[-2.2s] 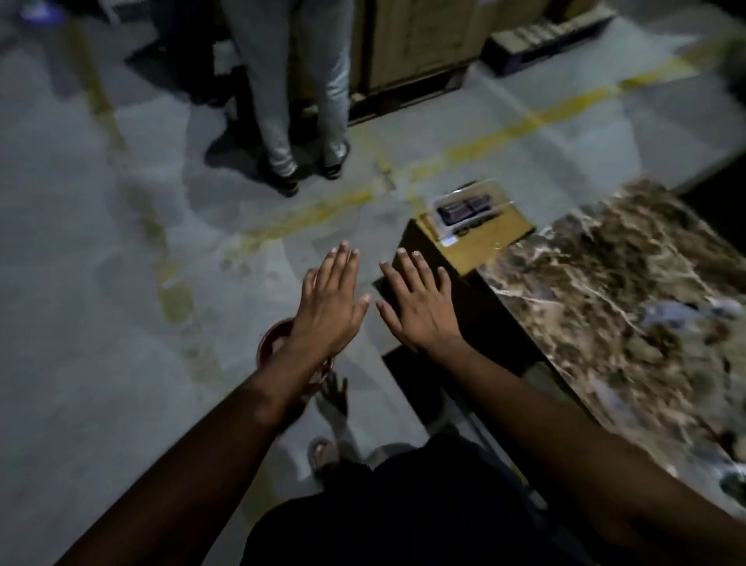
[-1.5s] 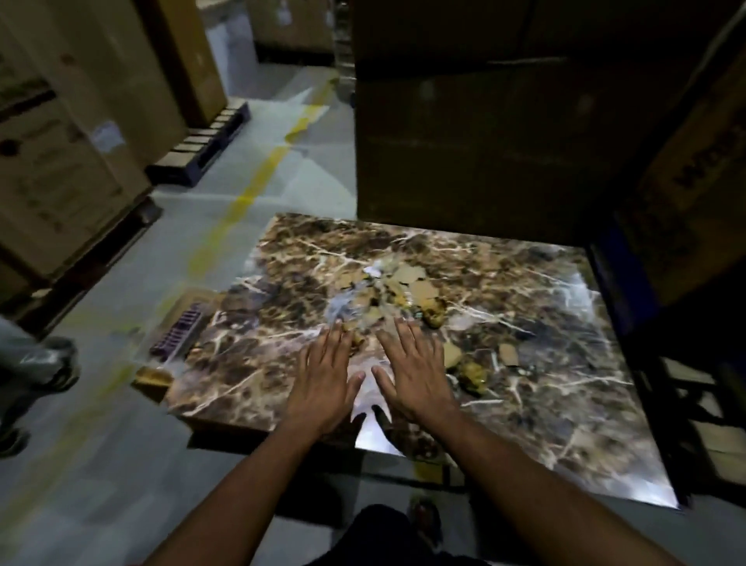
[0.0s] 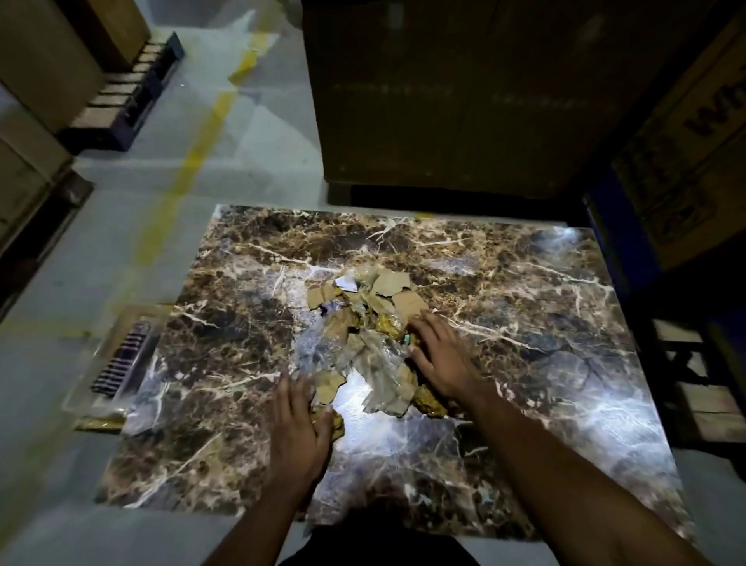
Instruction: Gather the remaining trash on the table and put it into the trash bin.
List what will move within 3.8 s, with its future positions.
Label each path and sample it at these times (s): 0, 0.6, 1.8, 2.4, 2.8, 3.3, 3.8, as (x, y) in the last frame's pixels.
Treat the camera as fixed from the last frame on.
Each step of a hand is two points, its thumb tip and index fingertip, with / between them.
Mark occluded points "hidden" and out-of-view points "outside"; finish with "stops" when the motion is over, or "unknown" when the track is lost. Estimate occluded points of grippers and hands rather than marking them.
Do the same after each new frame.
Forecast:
bunch of crumpled plastic and tape scraps: (375, 371) (371, 363) (384, 370) (402, 350) (377, 371) (145, 554) outside
left hand: (323, 405)/(305, 379) (361, 375)/(335, 335) (373, 343)/(390, 344) (395, 325)/(392, 328) (372, 344)/(375, 359) (124, 547)/(127, 552) outside
right hand: (410, 347)/(412, 319) (389, 374)/(405, 338) (380, 348)/(379, 358) (404, 312)/(393, 321) (377, 341)/(377, 309) (139, 540)/(91, 557) outside

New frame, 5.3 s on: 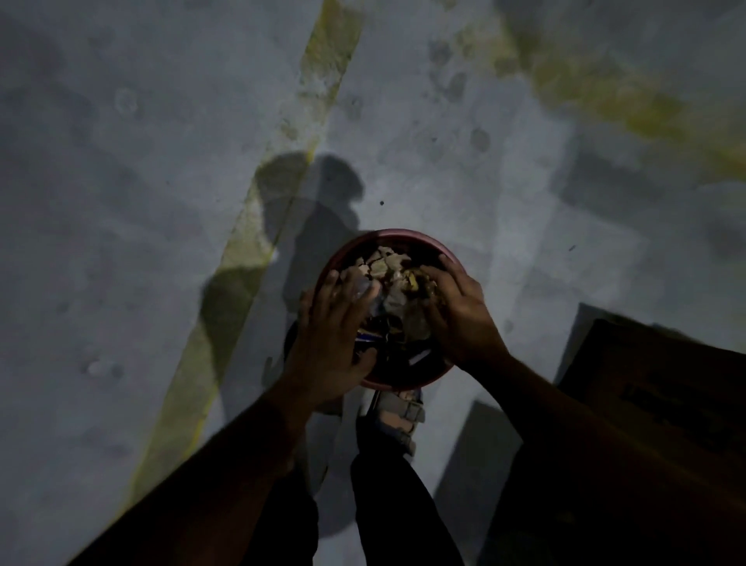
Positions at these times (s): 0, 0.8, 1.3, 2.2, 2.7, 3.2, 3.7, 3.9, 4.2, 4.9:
left hand: (373, 352)/(371, 283) (393, 323)/(381, 280) (370, 360)/(366, 289) (366, 495)/(356, 343) unknown
right hand: (424, 300)/(425, 269) (394, 342)/(393, 287) (401, 343)/(406, 285) (410, 491)/(455, 350) unknown

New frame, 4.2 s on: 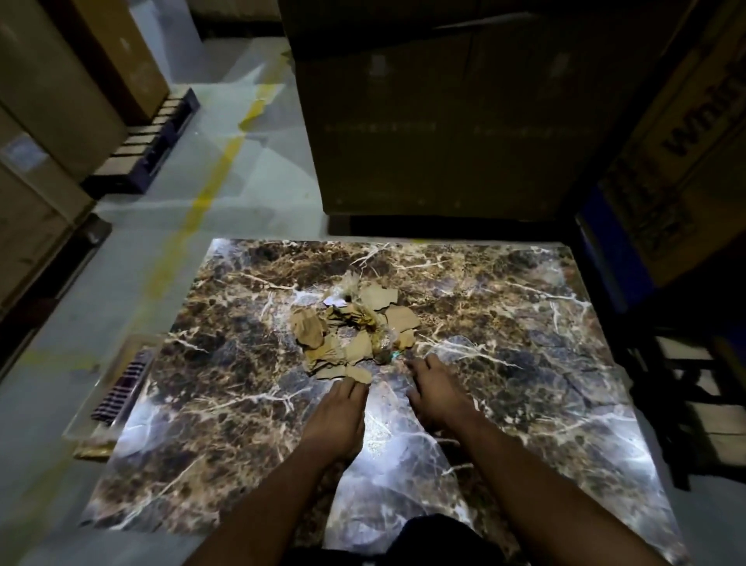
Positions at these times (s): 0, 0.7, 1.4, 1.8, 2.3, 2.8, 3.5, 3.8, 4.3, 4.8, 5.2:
bunch of torn cardboard scraps and wrappers: (350, 338) (349, 345) (355, 354) (365, 361) (364, 361) (362, 363) (361, 349) (371, 342) (375, 333) (266, 386) outside
small bunch of cardboard pieces and brown tape: (375, 299) (375, 299) (358, 313) (339, 305) stops
left hand: (362, 413)/(367, 392) (343, 374)/(321, 332) (336, 338)/(333, 311) (325, 352)/(322, 332) (346, 359)/(332, 333) (349, 348)/(353, 338) (356, 330)/(358, 334) (372, 323)/(368, 332) (370, 305)/(366, 313) (238, 371)/(246, 357) outside
right hand: (408, 392)/(408, 361) (361, 373)/(374, 316) (353, 300)/(349, 293) (404, 331)/(404, 317) (380, 355)/(389, 334) (365, 343)/(361, 327) (365, 331)/(353, 320) (379, 312)/(376, 316) (380, 303)/(368, 308) (245, 362)/(245, 377) outside

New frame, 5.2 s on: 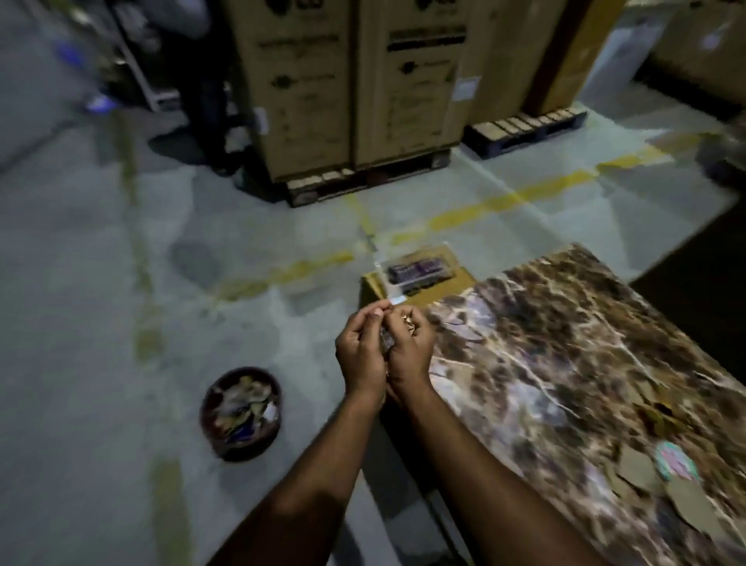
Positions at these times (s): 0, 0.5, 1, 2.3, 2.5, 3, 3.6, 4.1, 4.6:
bunch of torn cardboard scraps and wrappers: (387, 335) (121, 351) (151, 362) (217, 395) (217, 395) (234, 413) (232, 400) stops
left hand: (379, 314)/(389, 307) (141, 338)/(140, 325) (158, 363)/(159, 357) (234, 408)/(219, 406) (231, 409)/(213, 404) (246, 424)/(226, 412) (234, 420)/(217, 415) (202, 399)/(186, 398) (168, 381)/(141, 355)
right hand: (384, 316)/(387, 319) (153, 335)/(137, 336) (173, 359)/(167, 362) (224, 384)/(222, 385) (229, 397)/(227, 391) (252, 421)/(241, 409) (249, 411)/(235, 400) (212, 393)/(208, 377) (177, 376)/(178, 343)

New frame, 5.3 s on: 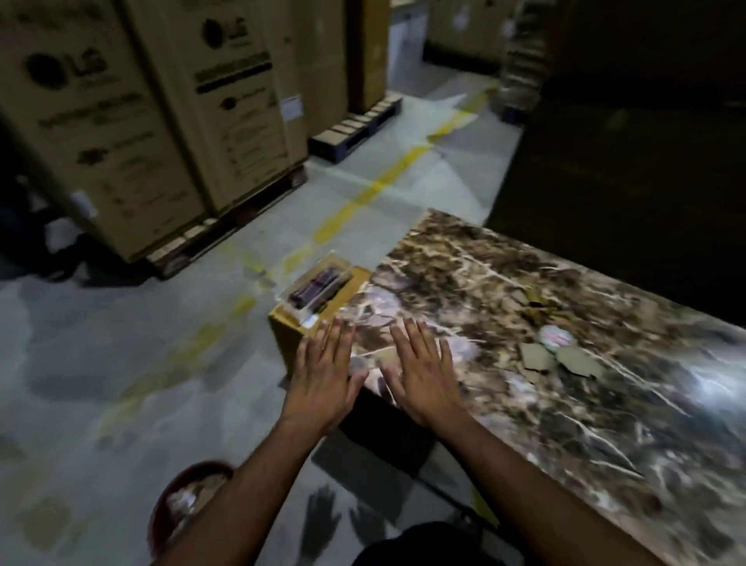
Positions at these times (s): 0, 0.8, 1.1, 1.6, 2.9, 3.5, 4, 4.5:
small bunch of cardboard pieces and brown tape: (550, 348) (584, 335) (575, 304) (558, 298) (560, 316) (586, 319) (606, 335) (647, 376)
left hand: (364, 369)/(347, 329) (549, 372)/(541, 355) (543, 342)/(541, 323) (555, 331)/(542, 293) (546, 329)/(544, 327) (560, 334)/(564, 328) (598, 322)/(602, 313) (537, 366)/(546, 355)
right hand: (387, 362)/(395, 328) (560, 379)/(601, 360) (570, 353)/(582, 331) (540, 315)/(547, 292) (537, 337)/(535, 339) (568, 315)/(560, 321) (609, 336)/(607, 334) (640, 370)/(643, 371)

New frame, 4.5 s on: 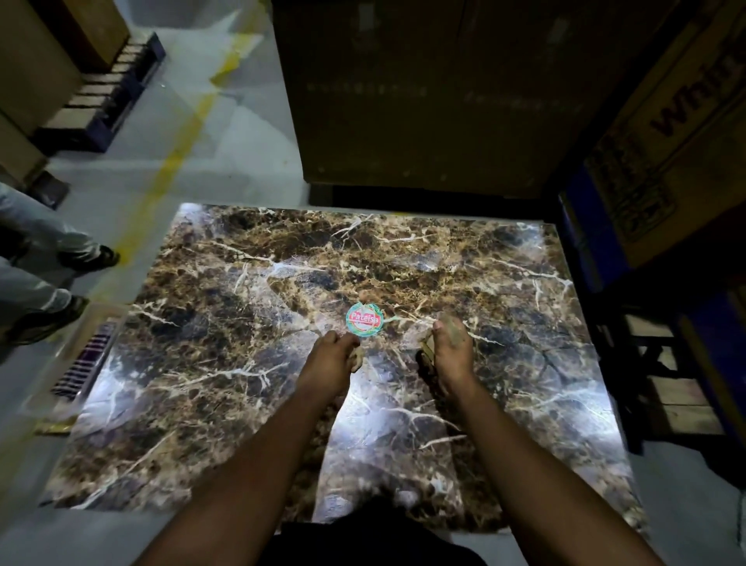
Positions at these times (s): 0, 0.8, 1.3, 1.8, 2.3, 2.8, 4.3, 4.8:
small bunch of cardboard pieces and brown tape: (432, 344) (405, 360) (203, 470) outside outside outside hidden outside
left hand: (347, 363)/(355, 344) (353, 359)/(365, 353) (205, 436)/(215, 425) outside outside outside outside outside
right hand: (436, 325)/(443, 318) (405, 333)/(405, 323) (184, 451)/(208, 421) outside outside outside outside (41, 519)/(66, 464)

